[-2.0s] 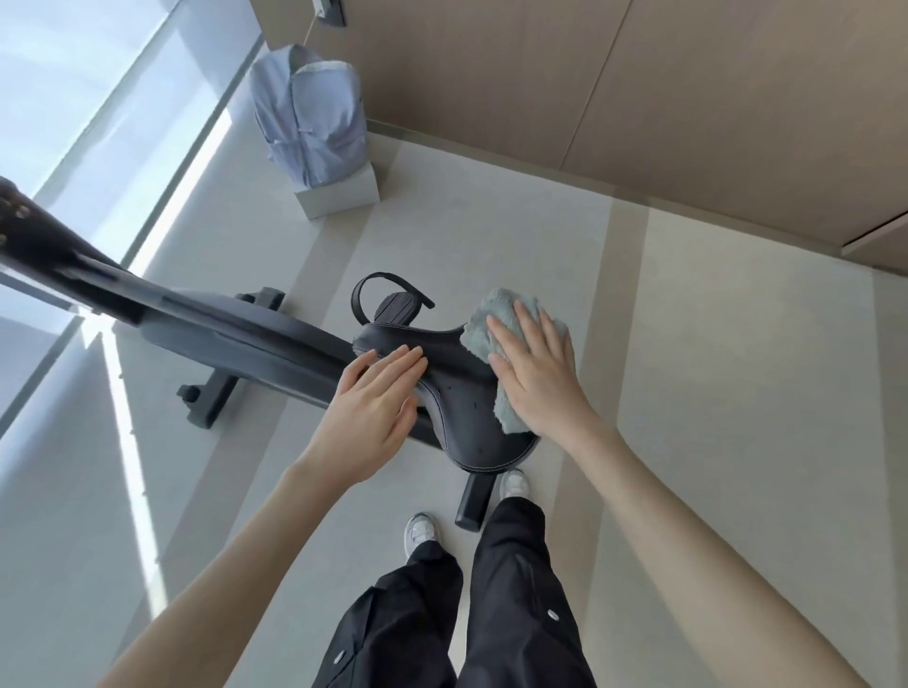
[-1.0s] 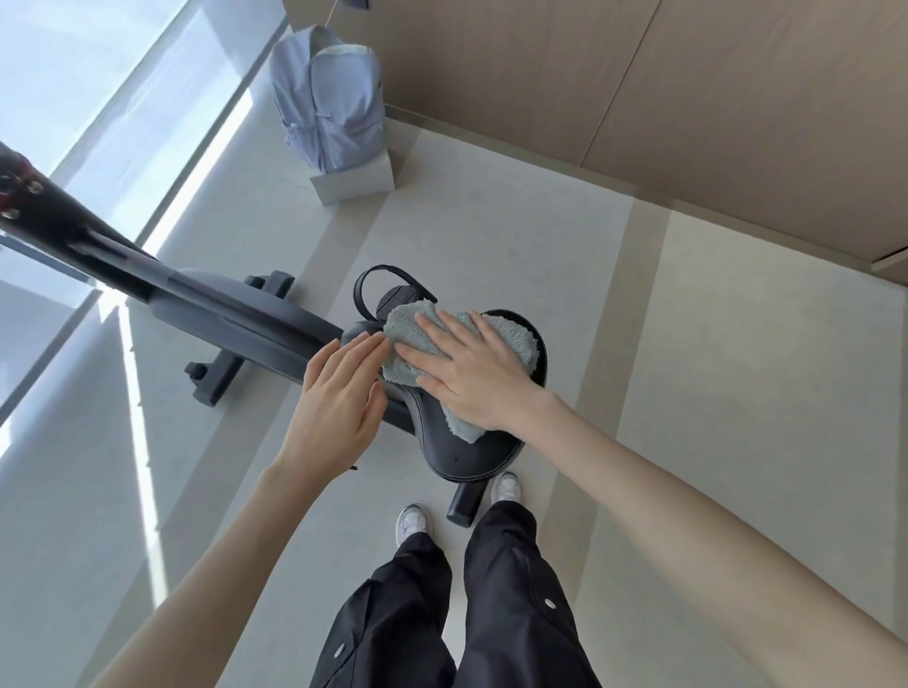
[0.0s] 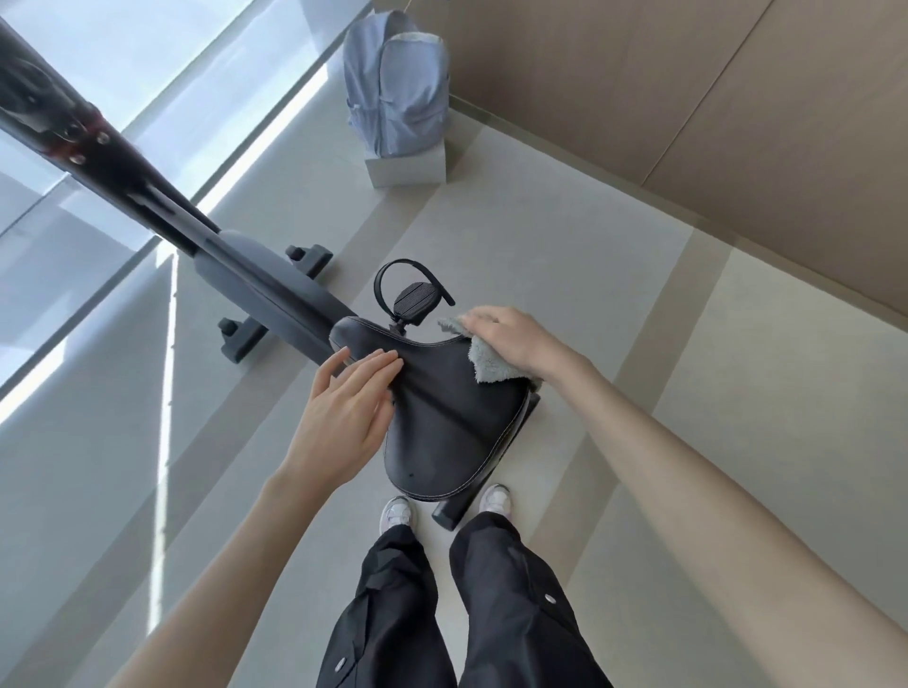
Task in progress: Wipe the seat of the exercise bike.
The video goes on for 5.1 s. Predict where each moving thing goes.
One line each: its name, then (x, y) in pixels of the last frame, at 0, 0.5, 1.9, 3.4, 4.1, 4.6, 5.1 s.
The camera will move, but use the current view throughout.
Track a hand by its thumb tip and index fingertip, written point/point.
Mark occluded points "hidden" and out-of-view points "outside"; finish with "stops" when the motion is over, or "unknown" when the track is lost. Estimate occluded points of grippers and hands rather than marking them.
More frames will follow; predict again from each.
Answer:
gray-green cleaning rag: (488, 352) (503, 382) (434, 423) (404, 384) (405, 395) (416, 417) (417, 417)
left hand: (387, 386)/(394, 367) (371, 391)/(388, 371) (310, 374)/(348, 340) (297, 353)/(333, 323) (295, 358)/(328, 331) (310, 366)/(342, 342) (308, 372)/(341, 343)
right hand: (462, 317)/(454, 331) (516, 360)/(530, 334) (403, 425)/(441, 381) (365, 382)/(402, 331) (370, 389)/(405, 336) (383, 408)/(418, 362) (390, 416)/(407, 374)

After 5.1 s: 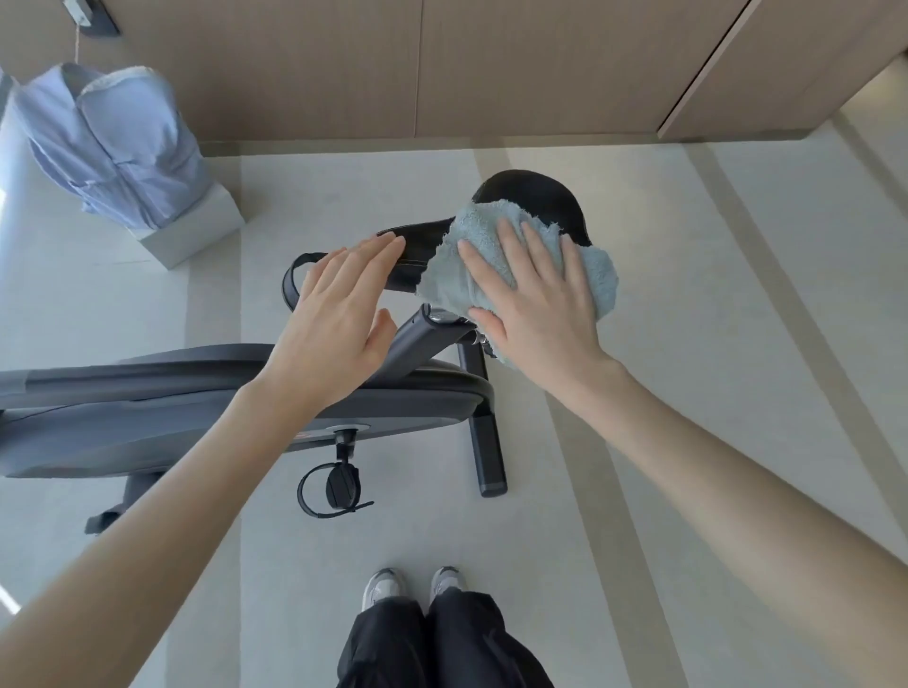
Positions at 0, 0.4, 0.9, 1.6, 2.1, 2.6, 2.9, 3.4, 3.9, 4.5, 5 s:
gray-green cleaning rag: (511, 272) (548, 298) (526, 204) (536, 219) (513, 201) (559, 232) (571, 266) (536, 270) (470, 235) (481, 233) (442, 242)
left hand: (375, 312)/(393, 247) (415, 311)/(441, 260) (477, 265)/(473, 236) (490, 237)/(477, 211) (487, 251)/(467, 229) (454, 264)/(438, 241) (410, 284)/(415, 253) (380, 285)/(397, 254) (365, 269)/(368, 243) (346, 279)/(344, 250) (332, 281)/(330, 247)
right hand: (478, 305)/(473, 240) (541, 330)/(533, 282) (519, 187)/(517, 156) (511, 220)/(517, 177) (514, 173)/(511, 162) (556, 224)/(577, 188) (571, 256)/(598, 234) (493, 266)/(516, 236) (427, 223)/(424, 218) (412, 203)/(418, 233) (429, 292)/(383, 245)

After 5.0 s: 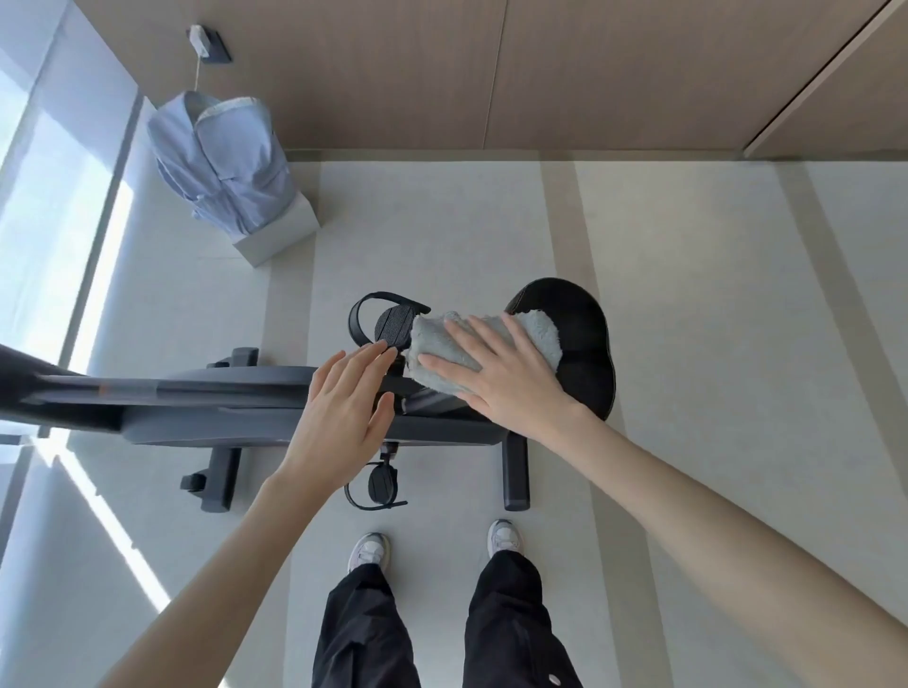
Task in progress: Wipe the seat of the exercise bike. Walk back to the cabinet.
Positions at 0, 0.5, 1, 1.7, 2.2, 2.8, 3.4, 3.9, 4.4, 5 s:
gray-green cleaning rag: (480, 349) (555, 316) (545, 349) (550, 308) (554, 357) (624, 490) outside outside hidden hidden
left hand: (387, 392)/(389, 355) (431, 383)/(430, 351) (437, 383)/(429, 351) (455, 385)/(454, 349) (461, 391)/(454, 350) (504, 434)/(521, 389) outside outside outside outside
right hand: (464, 388)/(430, 349) (530, 310)/(533, 277) (510, 352)/(510, 316) (523, 294)/(524, 278) (530, 374)/(526, 345) (626, 502)/(628, 472) outside unknown

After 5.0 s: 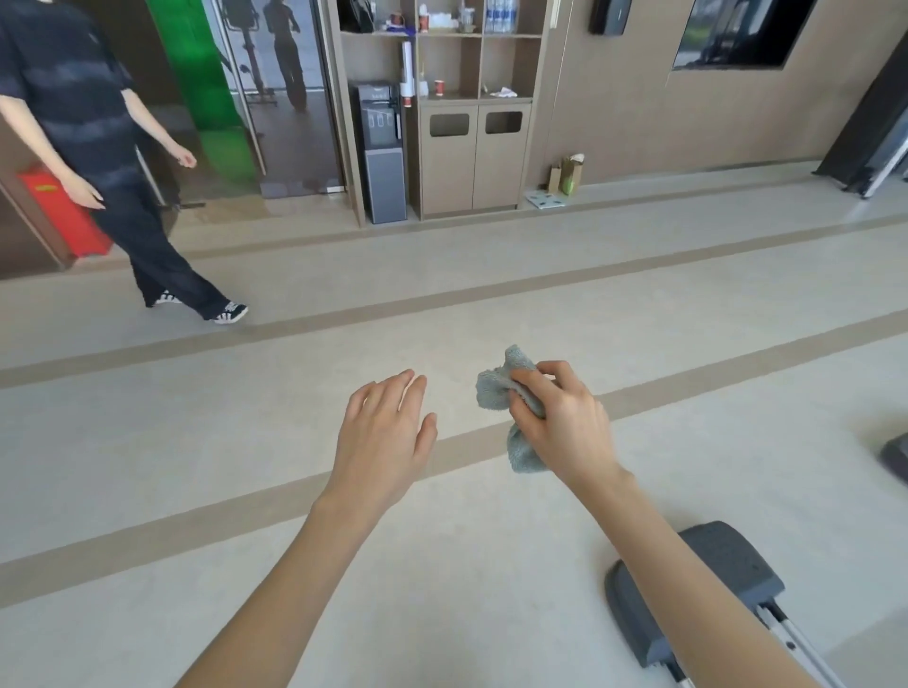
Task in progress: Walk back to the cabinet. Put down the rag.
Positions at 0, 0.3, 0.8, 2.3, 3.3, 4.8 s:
gray-green cleaning rag: (516, 403) (498, 307) (492, 198) (485, 101) (471, 76) (446, 94)
left hand: (422, 420)/(414, 388) (430, 319)/(424, 298) (448, 200)/(442, 189) (468, 105)/(464, 99) (458, 77)/(456, 74) (434, 87)/(432, 85)
right hand: (517, 394)/(513, 376) (498, 300)/(496, 290) (492, 194)/(491, 187) (485, 99)/(484, 96) (471, 74)/(471, 72) (443, 92)/(442, 93)

